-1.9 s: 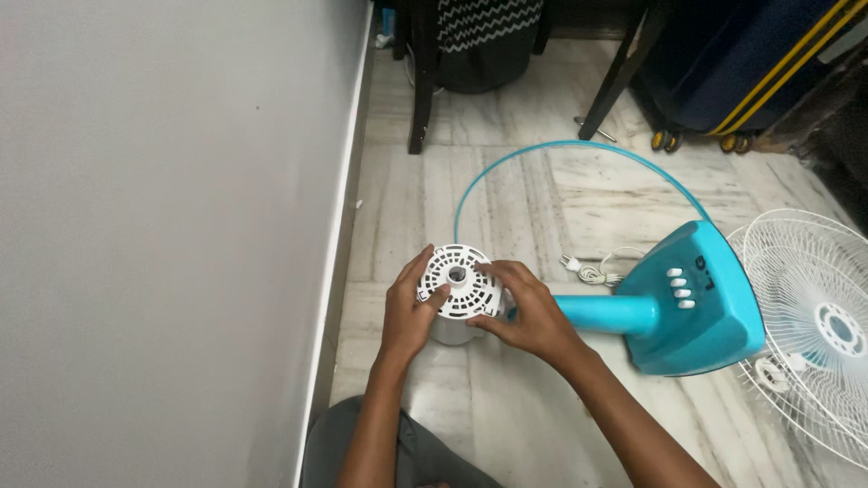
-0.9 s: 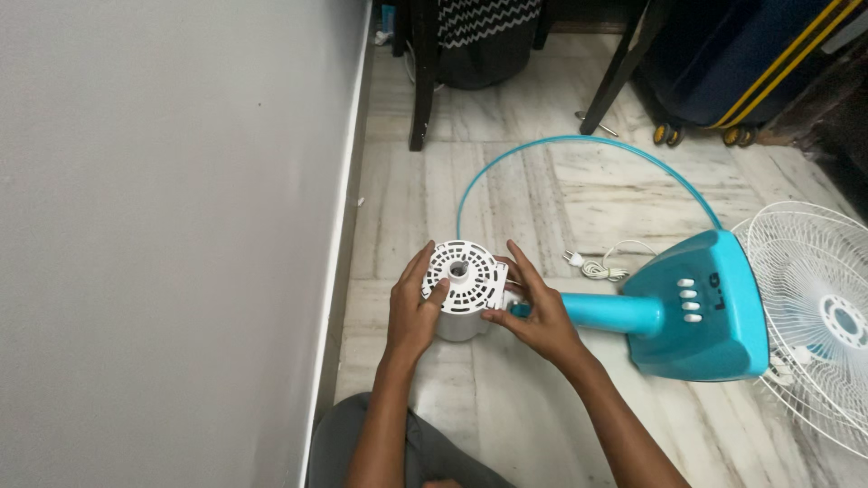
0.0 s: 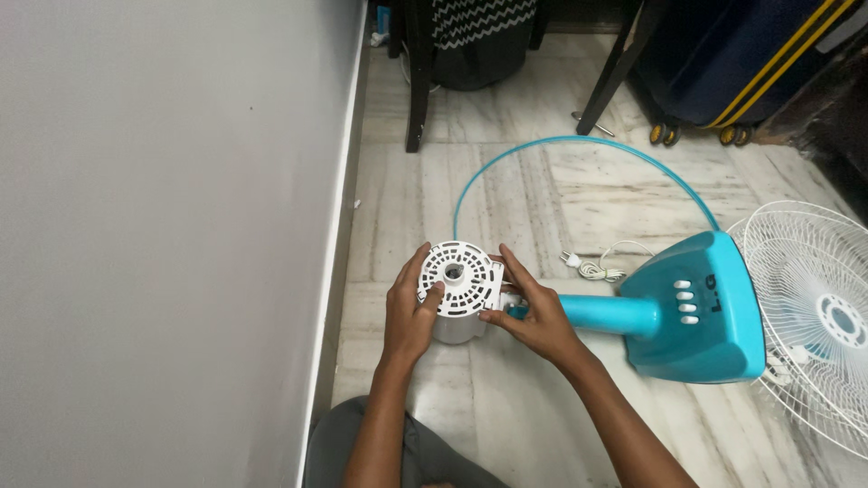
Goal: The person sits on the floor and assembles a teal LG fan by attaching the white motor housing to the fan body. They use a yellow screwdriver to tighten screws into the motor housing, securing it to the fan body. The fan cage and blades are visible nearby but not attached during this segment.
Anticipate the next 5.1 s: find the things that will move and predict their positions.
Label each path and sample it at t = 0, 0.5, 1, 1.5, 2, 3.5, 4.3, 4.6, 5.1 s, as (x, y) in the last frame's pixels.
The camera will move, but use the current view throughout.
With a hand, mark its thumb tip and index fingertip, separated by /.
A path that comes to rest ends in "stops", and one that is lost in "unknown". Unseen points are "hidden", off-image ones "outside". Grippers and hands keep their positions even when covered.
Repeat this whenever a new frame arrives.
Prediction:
left hand: (438, 284)/(427, 245) (472, 269)/(451, 250) (468, 267)/(453, 249) (465, 263)/(447, 250) (468, 262)/(443, 254) (471, 261)/(440, 254) stops
right hand: (479, 321)/(503, 241) (480, 325)/(498, 249) (483, 323)/(496, 250) (482, 322)/(498, 249) (478, 326)/(493, 260) (479, 321)/(487, 296) (476, 317)/(481, 287) (476, 321)/(481, 290) (484, 289)/(487, 274)

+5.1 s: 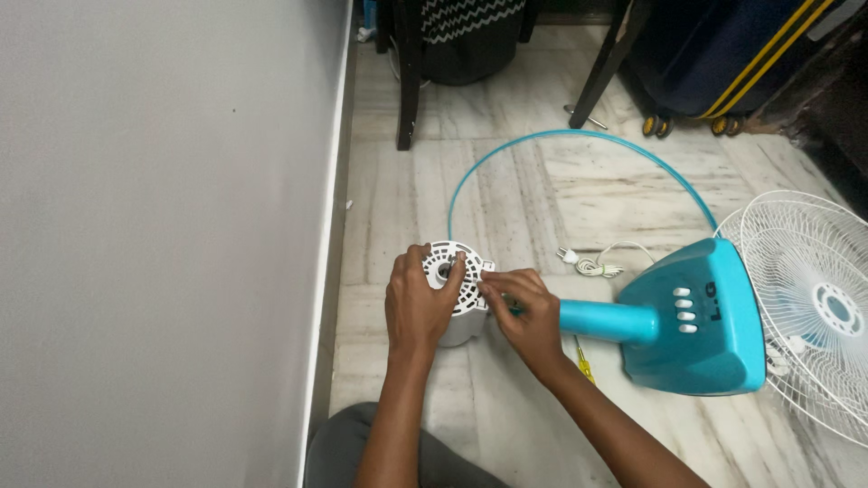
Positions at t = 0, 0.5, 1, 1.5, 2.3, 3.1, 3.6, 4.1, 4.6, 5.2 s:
left hand: (463, 259)/(427, 252) (464, 259)/(428, 254) (462, 265)/(431, 258) (473, 265)/(435, 257) (441, 251)/(432, 254) (438, 251)/(429, 257) (435, 251)/(431, 259) (433, 250)/(432, 260) (433, 254)/(429, 261) (424, 280)/(410, 285)
right hand: (480, 287)/(483, 272) (487, 269)/(480, 261) (491, 281)/(478, 278) (493, 279)/(481, 276) (489, 276)/(478, 273) (452, 256)/(448, 258) stops

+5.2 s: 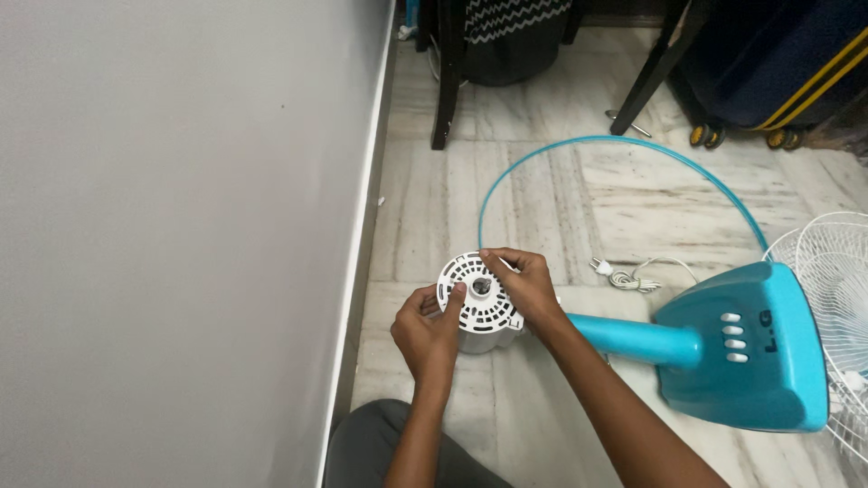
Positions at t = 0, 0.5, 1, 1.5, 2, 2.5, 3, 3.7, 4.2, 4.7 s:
teal LG fan body: (697, 346) (701, 343) (699, 345) (697, 344) (691, 335) (687, 329) (689, 337) (688, 339) (687, 337) (706, 346)
left hand: (461, 284)/(445, 288) (457, 286)/(445, 288) (478, 306)/(469, 335) (472, 298)/(427, 292) (459, 270)/(452, 260) (456, 272)/(451, 261) (457, 272)/(455, 262) (454, 303)/(436, 284) (448, 300)/(433, 285) (502, 315)/(445, 281)
right hand: (484, 256)/(478, 259) (481, 254)/(476, 259) (480, 254)/(473, 259) (479, 254)/(472, 258) (477, 256)/(472, 257) (475, 257)/(469, 257) (474, 261)/(468, 261) (473, 257)/(469, 255) (472, 257)/(467, 252) (516, 252)/(502, 246)

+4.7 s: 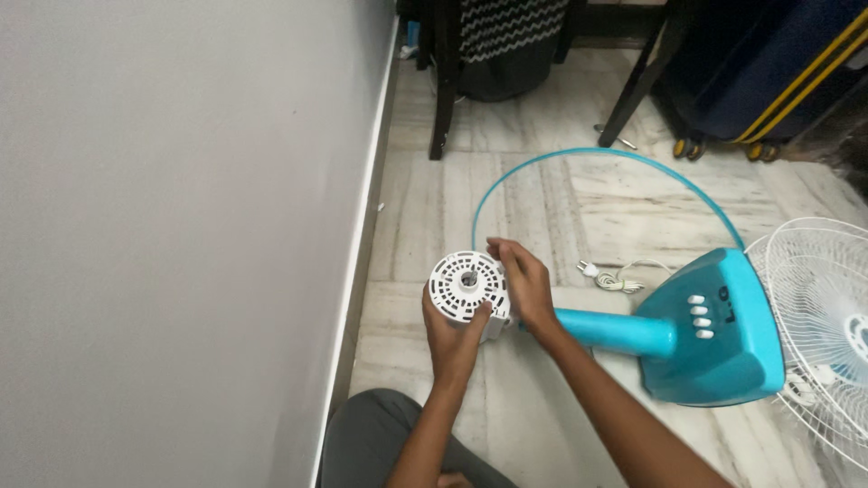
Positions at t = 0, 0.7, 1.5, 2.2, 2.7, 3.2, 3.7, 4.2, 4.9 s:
white vented motor housing: (468, 291) (478, 290) (476, 289) (478, 289) (475, 288) (475, 288) (481, 285) (491, 287) (496, 293)
teal LG fan body: (671, 333) (682, 338) (676, 334) (675, 334) (675, 330) (676, 333) (686, 334) (695, 335) (702, 322)
left hand: (488, 305)/(439, 274) (501, 308)/(444, 279) (499, 305)/(443, 278) (501, 304)/(446, 277) (496, 302)/(442, 277) (499, 302)/(442, 277) (493, 289)/(448, 274) (500, 284)/(479, 261) (504, 290)/(483, 275)
right hand: (503, 249)/(491, 245) (512, 307)/(514, 274) (513, 282)/(504, 291) (515, 280)/(506, 281) (515, 279)/(501, 282) (518, 275)/(506, 288) (524, 289)/(522, 270) (618, 380)/(633, 367) (699, 355)/(765, 371)

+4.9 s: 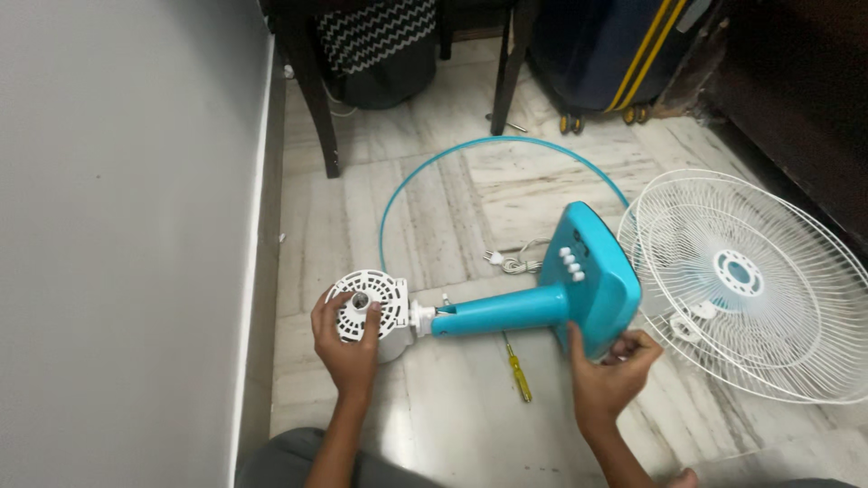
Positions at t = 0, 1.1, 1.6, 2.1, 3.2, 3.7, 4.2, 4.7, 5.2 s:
white vented motor housing: (369, 310) (383, 304) (376, 301) (360, 304) (386, 303) (418, 310) (441, 321) stops
teal LG fan body: (556, 297) (567, 287) (560, 285) (544, 286) (567, 283) (595, 280) (612, 281) stops
left hand: (376, 306)/(353, 294) (406, 331)/(328, 281) (401, 327)/(350, 283) (385, 330)/(337, 286) (413, 328)/(356, 286) (437, 347)/(380, 291) (442, 362)/(402, 298) (444, 370)/(403, 295) (419, 305)/(391, 271)
right hand: (564, 328)/(618, 330) (578, 313)/(619, 301) (571, 316)/(610, 305) (556, 318)/(588, 312) (610, 347)/(607, 339) (558, 370)/(550, 362) (551, 367)/(547, 359) (549, 363)/(546, 354) (553, 355)/(551, 349)

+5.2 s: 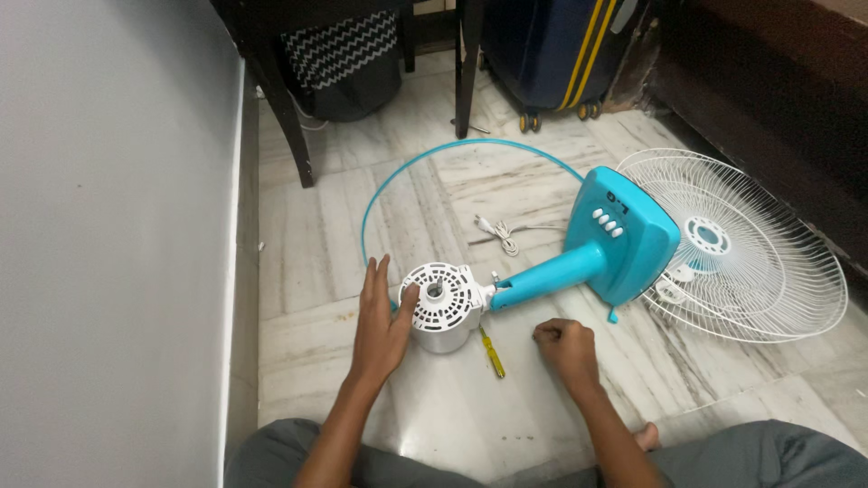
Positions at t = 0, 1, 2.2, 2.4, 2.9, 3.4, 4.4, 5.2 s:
white vented motor housing: (439, 302) (444, 304) (445, 308) (441, 319) (428, 317) (466, 324) (471, 311) (480, 318)
teal LG fan body: (594, 258) (594, 258) (597, 256) (578, 246) (457, 196) (447, 196) (455, 197) (455, 197)
left hand: (414, 289)/(384, 259) (398, 271)/(408, 274) (457, 313)/(450, 293) (455, 325)/(443, 306) (438, 313)/(425, 301) (483, 316)/(457, 305) (477, 295)/(475, 290) (491, 315)/(480, 295)
right hand: (542, 332)/(539, 327) (543, 340)/(545, 332) (558, 297)/(542, 303) (551, 293)/(535, 294) (495, 247)/(484, 255) (496, 249)/(489, 263) (507, 298)/(505, 295) (519, 304)/(511, 301)

